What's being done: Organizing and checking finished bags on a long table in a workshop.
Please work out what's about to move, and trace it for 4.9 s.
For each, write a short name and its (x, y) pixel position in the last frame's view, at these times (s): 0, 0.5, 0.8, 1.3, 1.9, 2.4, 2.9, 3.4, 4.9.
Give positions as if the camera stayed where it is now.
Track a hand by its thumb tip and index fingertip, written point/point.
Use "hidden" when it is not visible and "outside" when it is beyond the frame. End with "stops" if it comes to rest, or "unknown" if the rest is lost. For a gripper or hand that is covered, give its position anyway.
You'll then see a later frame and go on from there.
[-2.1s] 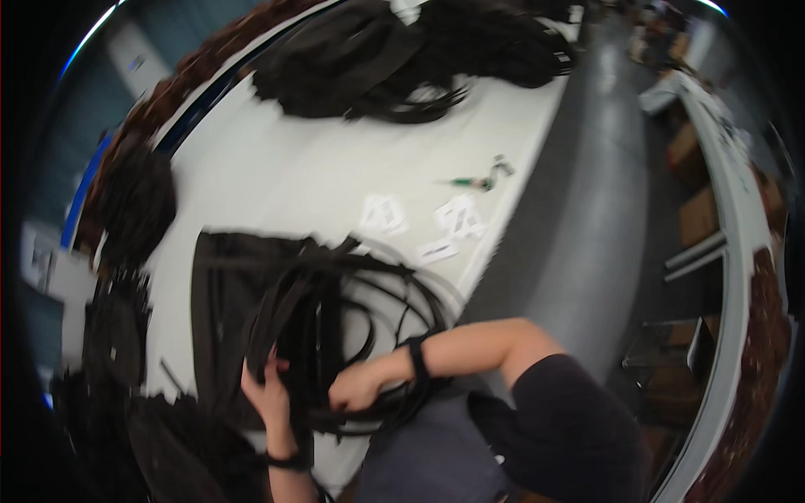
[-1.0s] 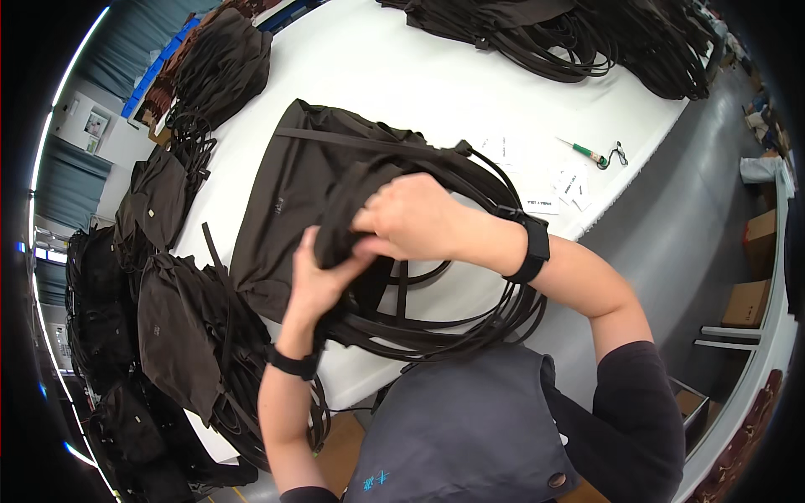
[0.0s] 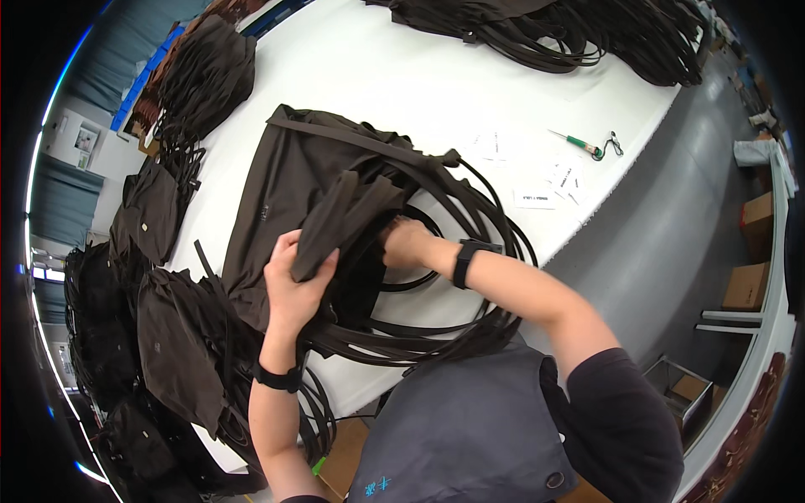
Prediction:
stack of dark tote bags: (314, 226) (333, 223) (334, 199) (326, 195) (313, 221) (308, 222) (324, 196) (312, 212) (314, 204)
dark tote bag with white logo: (289, 207) (302, 208) (306, 187) (299, 186) (285, 211) (282, 205) (293, 182) (283, 204) (297, 181)
left hand: (333, 254)/(325, 240) (383, 286)/(377, 264) (386, 286)/(379, 271) (375, 268)/(364, 253) (353, 244)/(334, 232) (364, 259)/(348, 243) (355, 262)/(339, 242) (356, 260)/(345, 245) (296, 396)/(284, 347)
right hand: (388, 257)/(382, 240) (415, 275)/(416, 270) (404, 267)/(396, 261) (379, 269)/(375, 257) (434, 291)/(428, 280) (390, 196)/(396, 188) (395, 202)/(396, 195) (359, 325)/(355, 319) (490, 92)/(464, 89)

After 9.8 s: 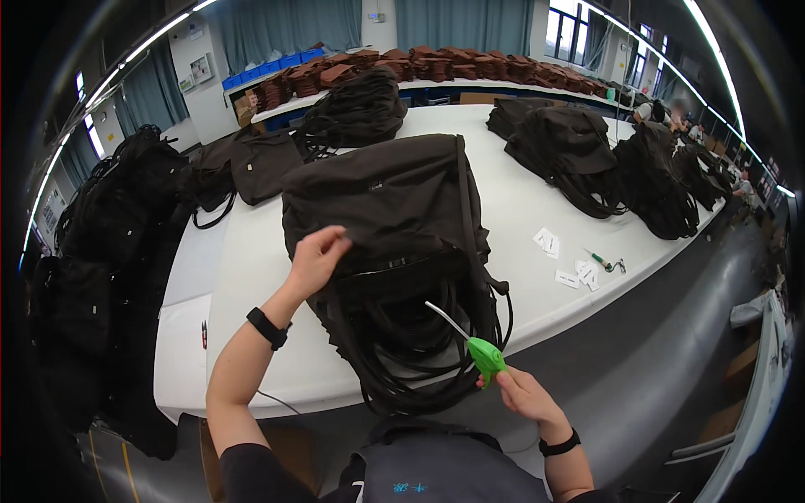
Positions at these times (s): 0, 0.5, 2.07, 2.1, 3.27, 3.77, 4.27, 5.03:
green air blow gun: (485, 357) (456, 333) (491, 353) (486, 352) (468, 356) (538, 368) (528, 344) (547, 346)
dark tote bag with white logo: (381, 207) (368, 196) (376, 200) (376, 203) (377, 195) (387, 204) (396, 198) (408, 185)
left hand: (352, 250)/(355, 247) (362, 242)/(366, 232) (371, 263)/(371, 238) (369, 269)/(376, 241) (369, 268)/(376, 235) (358, 305)/(399, 266) (346, 284)/(358, 253) (393, 261)/(404, 236)
right hand: (499, 370)/(485, 380) (480, 347)/(478, 360) (509, 374)/(490, 380) (505, 374)/(488, 380) (481, 376)/(473, 384) (546, 394)/(526, 396) (523, 362)/(508, 367) (535, 367)/(523, 368)

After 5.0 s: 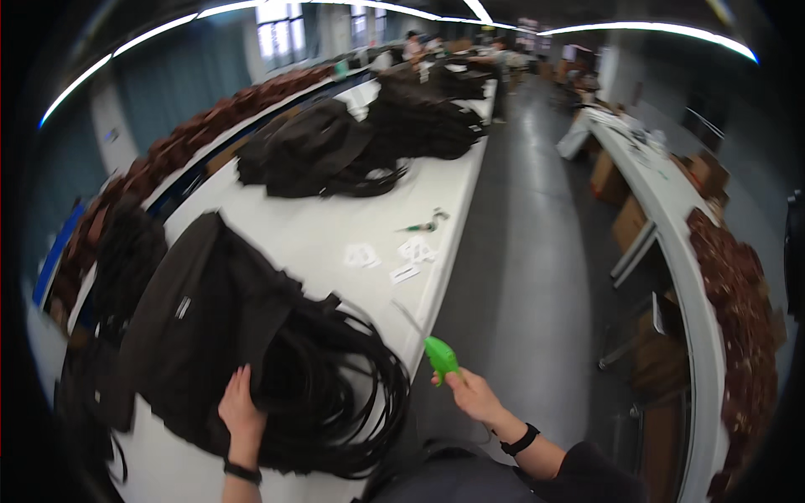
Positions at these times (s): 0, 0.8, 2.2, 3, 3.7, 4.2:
green air blow gun: (441, 357) (360, 479) (445, 479) (476, 486) (435, 494) (338, 417)
dark tote bag with white logo: (208, 321) hidden outside outside outside outside
right hand: (449, 374)/(440, 379) (422, 464)/(424, 461) (444, 470)/(461, 453) (481, 475)/(471, 460) (443, 481)/(450, 478) (357, 422)/(351, 431)

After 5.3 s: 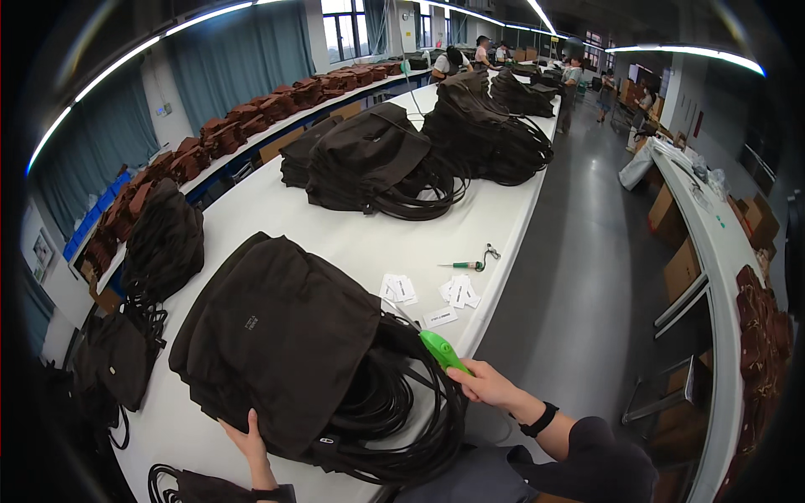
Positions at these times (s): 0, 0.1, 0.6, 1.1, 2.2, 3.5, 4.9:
stack of dark tote bags: (287, 352) (286, 352) (283, 373) stops
green air blow gun: (441, 351) (458, 342) (471, 350) (449, 398) (387, 345) (397, 383) (460, 372)
dark tote bag with white logo: (279, 337) (279, 337) (286, 331) (263, 340) (280, 334) (251, 329) (252, 326)
left hand: (250, 411)/(218, 407) (247, 413)/(216, 410) (321, 437)/(348, 412) (226, 363)/(242, 368) (191, 321)/(192, 290) (239, 347)/(226, 324) (311, 405)/(316, 395)
right hand: (450, 369)/(444, 375) (465, 363)/(453, 370) (482, 364)/(466, 367) (466, 403)/(462, 398) (399, 361)/(418, 362) (413, 398)/(429, 391) (466, 388)/(455, 383)

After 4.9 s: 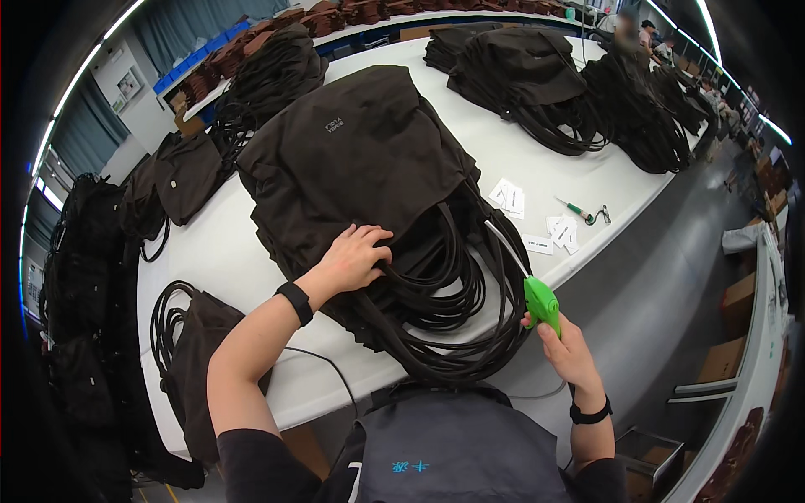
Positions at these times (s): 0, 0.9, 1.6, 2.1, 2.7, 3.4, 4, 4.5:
green air blow gun: (542, 304) (527, 308) (473, 253) (447, 232) (487, 267) (471, 295) (482, 247) (518, 259)
dark tote bag with white logo: (356, 163) (360, 160) (354, 132) (355, 147) (354, 151) (360, 161) (362, 124) (355, 148)
left hand: (373, 270)/(384, 261) (381, 239)/(375, 214) (330, 172)/(338, 140) (348, 196)/(355, 169) (348, 194)/(346, 168) (363, 245)/(382, 205) (331, 157)/(336, 132) (343, 190)/(344, 168)
right hand: (541, 323)/(530, 313) (533, 325)/(531, 327) (482, 271)/(487, 283) (449, 248)/(471, 253) (493, 286)/(506, 294) (482, 314)/(491, 323) (488, 267)/(487, 283) (520, 277)/(523, 284)

